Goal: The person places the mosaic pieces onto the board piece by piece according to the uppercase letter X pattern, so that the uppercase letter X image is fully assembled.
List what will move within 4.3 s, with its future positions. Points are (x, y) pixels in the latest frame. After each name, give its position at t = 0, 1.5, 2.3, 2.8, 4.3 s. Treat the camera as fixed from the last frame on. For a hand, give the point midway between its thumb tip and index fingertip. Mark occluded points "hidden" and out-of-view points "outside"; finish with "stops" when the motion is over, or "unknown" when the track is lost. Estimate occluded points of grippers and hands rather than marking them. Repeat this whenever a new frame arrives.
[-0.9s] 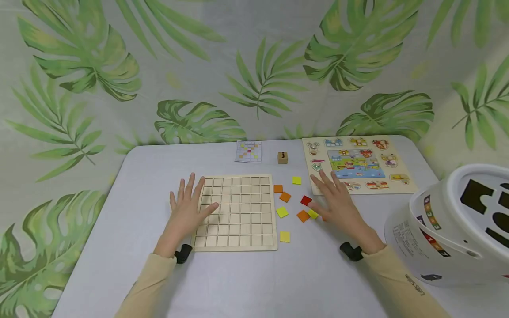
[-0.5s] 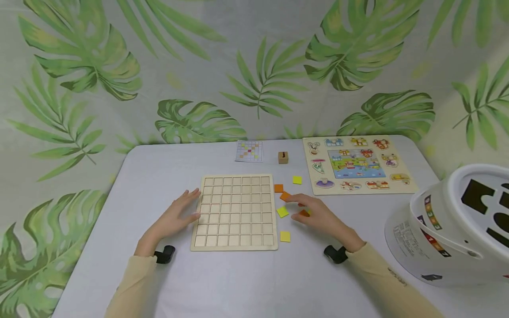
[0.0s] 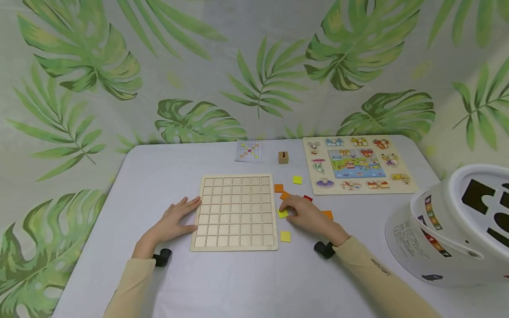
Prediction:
yellow square mosaic tile: (282, 213) (218, 190) stops
orange square mosaic tile: (285, 196) (285, 196) (285, 196) (285, 196) (256, 189)
right hand: (286, 215) (223, 190) (248, 183) (300, 182) (259, 189)

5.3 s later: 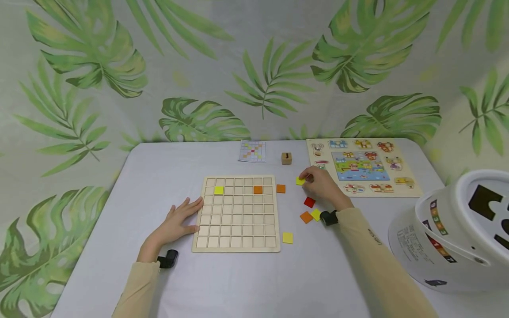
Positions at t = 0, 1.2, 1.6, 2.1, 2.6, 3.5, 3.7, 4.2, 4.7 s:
yellow square mosaic tile: (301, 181) (228, 200) stops
orange square mosaic tile: (281, 188) (281, 188) (281, 188) (280, 189) (281, 189) (248, 200) stops
right hand: (305, 182) (235, 199) (237, 196) (283, 184) (286, 189) (254, 198) (254, 198) (275, 191) (309, 202)

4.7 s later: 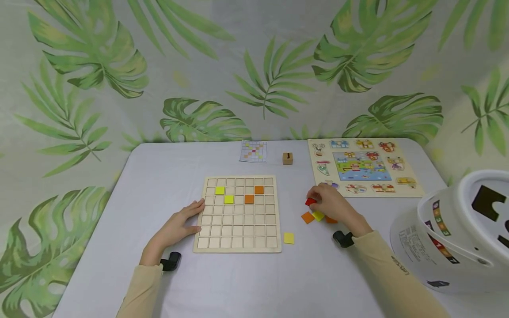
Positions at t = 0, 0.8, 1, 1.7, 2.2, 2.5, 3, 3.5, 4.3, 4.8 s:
red square mosaic tile: (310, 201) (256, 203) (242, 207) (239, 209) stops
orange square mosaic tile: (308, 217) (308, 217) (308, 217) (308, 217) (308, 217) (308, 217) (284, 213) (239, 215) (227, 219) (227, 219)
right hand: (311, 202) (258, 205) (244, 207) (251, 203) (304, 208) (310, 217) (284, 214) (241, 216) (230, 219) (272, 214)

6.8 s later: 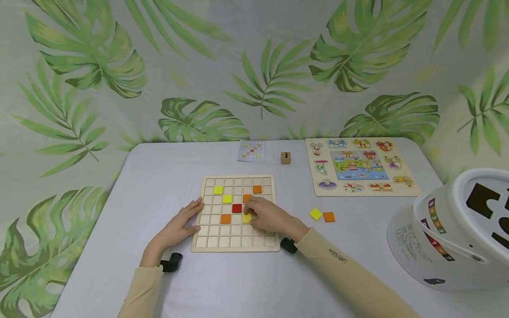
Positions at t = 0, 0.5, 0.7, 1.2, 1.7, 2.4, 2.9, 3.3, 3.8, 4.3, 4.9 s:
orange square mosaic tile: (328, 216) (329, 217) (329, 217) (329, 217) (300, 212) (220, 231) (214, 230) stops
yellow square mosaic tile: (316, 214) (316, 214) (316, 214) (316, 214) (316, 214) (316, 214) (316, 214) (316, 214) (316, 214) (308, 214) (259, 228)
right hand: (254, 216) (308, 212) (329, 215) (333, 217) (304, 214) (226, 230) (220, 229) (240, 220) (310, 212) (309, 216) (264, 228)

